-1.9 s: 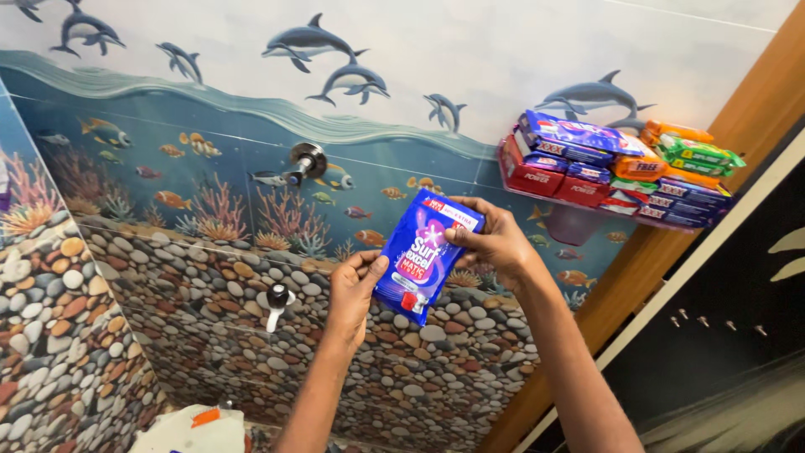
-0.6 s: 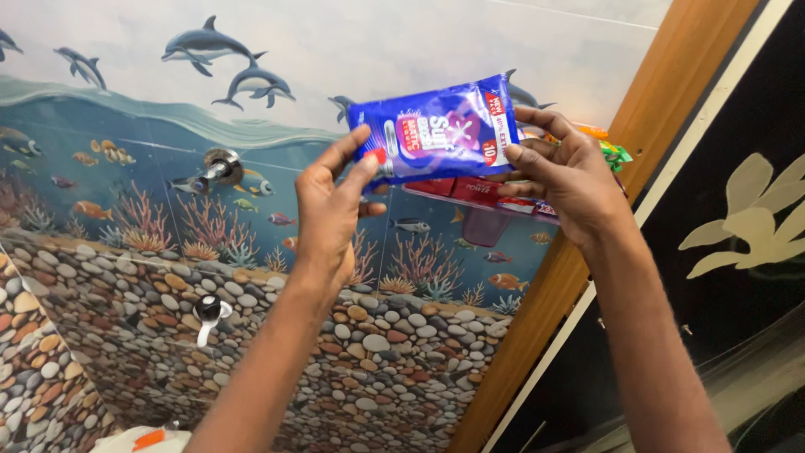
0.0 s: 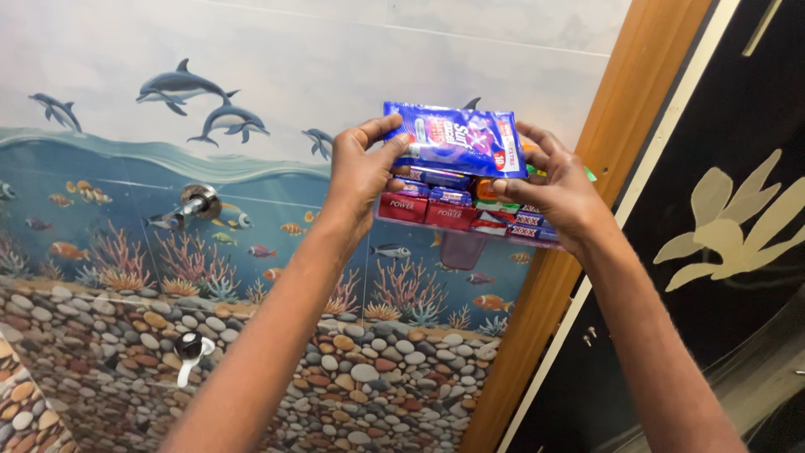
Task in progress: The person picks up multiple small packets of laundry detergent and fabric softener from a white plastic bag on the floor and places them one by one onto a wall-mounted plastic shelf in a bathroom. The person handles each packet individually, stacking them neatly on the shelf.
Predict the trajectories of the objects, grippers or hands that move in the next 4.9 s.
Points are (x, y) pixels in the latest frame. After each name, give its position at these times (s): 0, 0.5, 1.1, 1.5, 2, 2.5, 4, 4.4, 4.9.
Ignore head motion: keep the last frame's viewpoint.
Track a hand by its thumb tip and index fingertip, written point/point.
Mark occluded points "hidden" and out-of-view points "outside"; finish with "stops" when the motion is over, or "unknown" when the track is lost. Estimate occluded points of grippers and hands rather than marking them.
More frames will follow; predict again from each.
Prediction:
blue Surf Excel detergent packet: (453, 138) (460, 143) (451, 153) (448, 155) (471, 160) (470, 165) (450, 145) stops
left hand: (407, 139)/(402, 118) (426, 129)/(425, 121) (417, 140)/(414, 132) (413, 131)/(404, 128) (474, 150)/(463, 147) (477, 161)/(464, 143) (419, 167)/(403, 156) (396, 197)/(384, 178) (367, 212)/(353, 185)
right hand: (492, 189)/(515, 128) (504, 177)/(506, 145) (489, 176)/(496, 154) (497, 173)/(498, 157) (524, 175)/(501, 149) (529, 172)/(507, 152) (553, 165)/(541, 155) (519, 162)/(513, 147) (439, 172)/(433, 150)

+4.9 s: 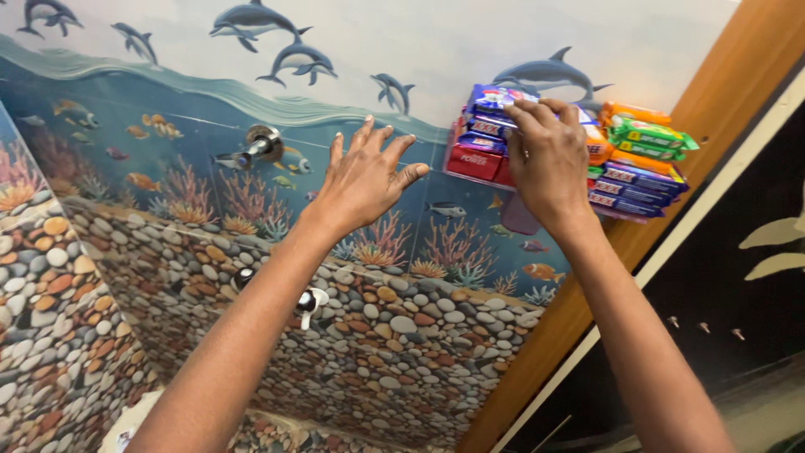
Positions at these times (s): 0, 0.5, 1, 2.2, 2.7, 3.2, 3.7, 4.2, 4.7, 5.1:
blue Surf Excel detergent packet: hidden hidden hidden (169, 414) (169, 414) (169, 414) (178, 411) (171, 407) (161, 405) (106, 398)
left hand: (426, 169)/(410, 138) (332, 190)/(321, 169) (230, 235)/(223, 221) (188, 412)/(189, 410) (193, 440)/(202, 439) outside/(201, 451) outside/(201, 443) (214, 452)/(203, 437) (212, 447)/(182, 429) (180, 430)/(193, 423)
right hand: (512, 132)/(509, 105) (395, 154)/(388, 134) (307, 189)/(298, 170) (259, 372)/(267, 368) (269, 414)/(273, 409) (252, 438)/(256, 429) (250, 432)/(259, 425) (241, 421)/(245, 422) (205, 433)/(207, 431) (148, 436)/(149, 425)

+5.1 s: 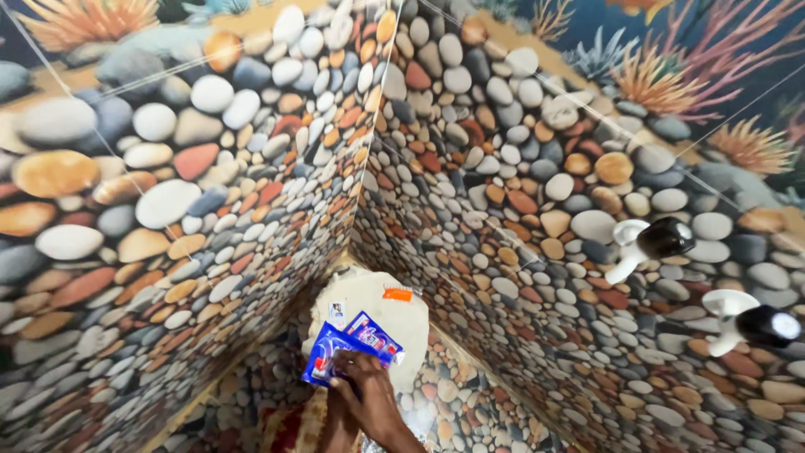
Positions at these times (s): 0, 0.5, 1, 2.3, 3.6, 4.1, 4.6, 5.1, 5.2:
blue Surf Excel detergent packet: (340, 359) (349, 393) (494, 394) hidden hidden hidden hidden hidden hidden
left hand: (350, 364)/(366, 363) (336, 359)/(374, 338) (388, 316)/(425, 291) outside unknown
right hand: (338, 385)/(338, 365) (377, 369)/(388, 322) (458, 325)/(488, 277) outside unknown

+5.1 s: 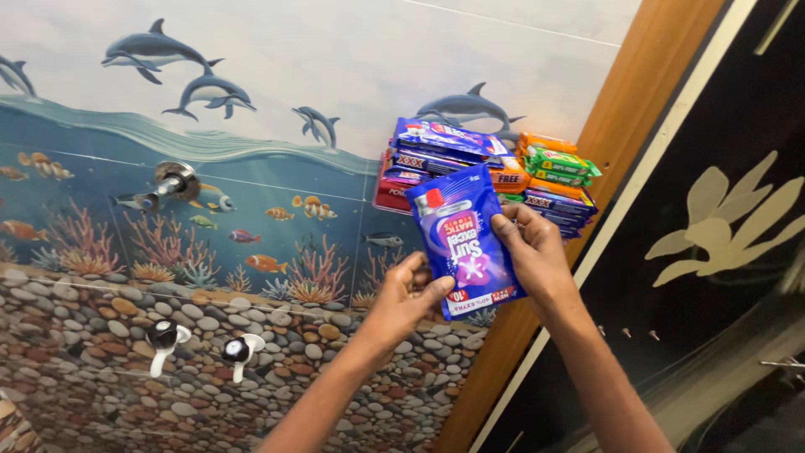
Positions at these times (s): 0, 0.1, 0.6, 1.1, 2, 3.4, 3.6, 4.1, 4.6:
blue Surf Excel detergent packet: (447, 136) (447, 136) (447, 136) (448, 138) (433, 135) (421, 132) (420, 131) (424, 131) (443, 138)
blue Surf Excel detergent packet: (465, 243) (486, 241) (575, 208) (592, 156) (562, 144) (505, 151) (503, 154) (520, 136) (545, 122)
left hand: (452, 280)/(451, 264) (471, 273)/(471, 257) (556, 231)/(545, 226) (479, 155)/(492, 140) (465, 151)/(463, 155) (451, 154)/(452, 158) (451, 156)/(453, 158) (459, 154)/(455, 155) (474, 161)/(473, 162)
right hand: (494, 217)/(484, 221) (515, 217)/(506, 212) (593, 205)/(603, 176) (614, 150)/(625, 125) (587, 129)/(584, 123) (523, 140)/(535, 119) (521, 145)/(527, 132) (546, 116)/(554, 95) (579, 105)/(596, 86)

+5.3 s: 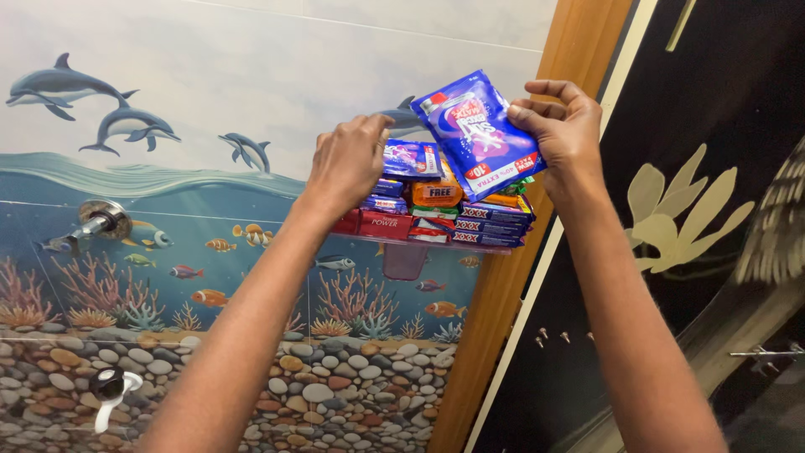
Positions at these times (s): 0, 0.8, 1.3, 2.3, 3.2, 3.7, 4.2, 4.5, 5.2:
blue Surf Excel detergent packet: (478, 135) (500, 135) (464, 144) (389, 89) (373, 148) stops
left hand: (388, 129)/(389, 122) (422, 144)/(403, 131) (428, 141)/(450, 119) (361, 96)/(312, 27) (321, 153)/(342, 126) (325, 166)/(345, 127) (328, 162)/(340, 122) (328, 157)/(344, 125) (323, 163)/(341, 123)
right hand: (512, 108)/(528, 88) (537, 111)/(553, 90) (494, 109)/(501, 94) (404, 103)/(409, 74) (388, 153)/(373, 133) (387, 158)/(382, 141) (391, 160)/(396, 144) (392, 163)/(398, 144) (395, 158)/(403, 137)

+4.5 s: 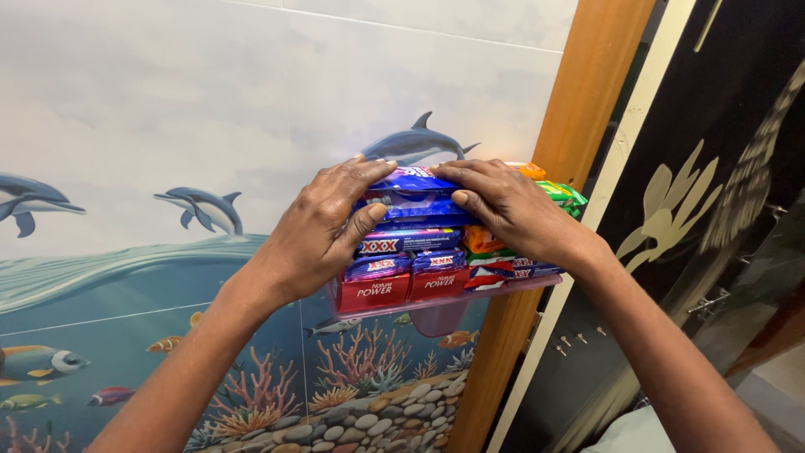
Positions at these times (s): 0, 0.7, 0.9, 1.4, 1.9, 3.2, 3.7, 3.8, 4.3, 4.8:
blue Surf Excel detergent packet: (410, 179) (410, 176) (440, 168) (440, 168) (440, 168) (440, 168) (440, 168) (440, 168) (440, 168) hidden
left hand: (387, 209)/(390, 160) (387, 219)/(385, 157) (387, 218)/(381, 146) (408, 215)/(388, 143) (442, 236)/(425, 162) (476, 385)/(456, 324) outside/(347, 416) outside/(313, 442) outside outside
right hand: (454, 200)/(439, 171) (463, 194)/(445, 162) (487, 178)/(466, 148) (519, 188)/(505, 150) (563, 201)/(546, 160) (561, 315)/(565, 275) (456, 403)/(446, 376) (420, 424)/(406, 394) outside outside

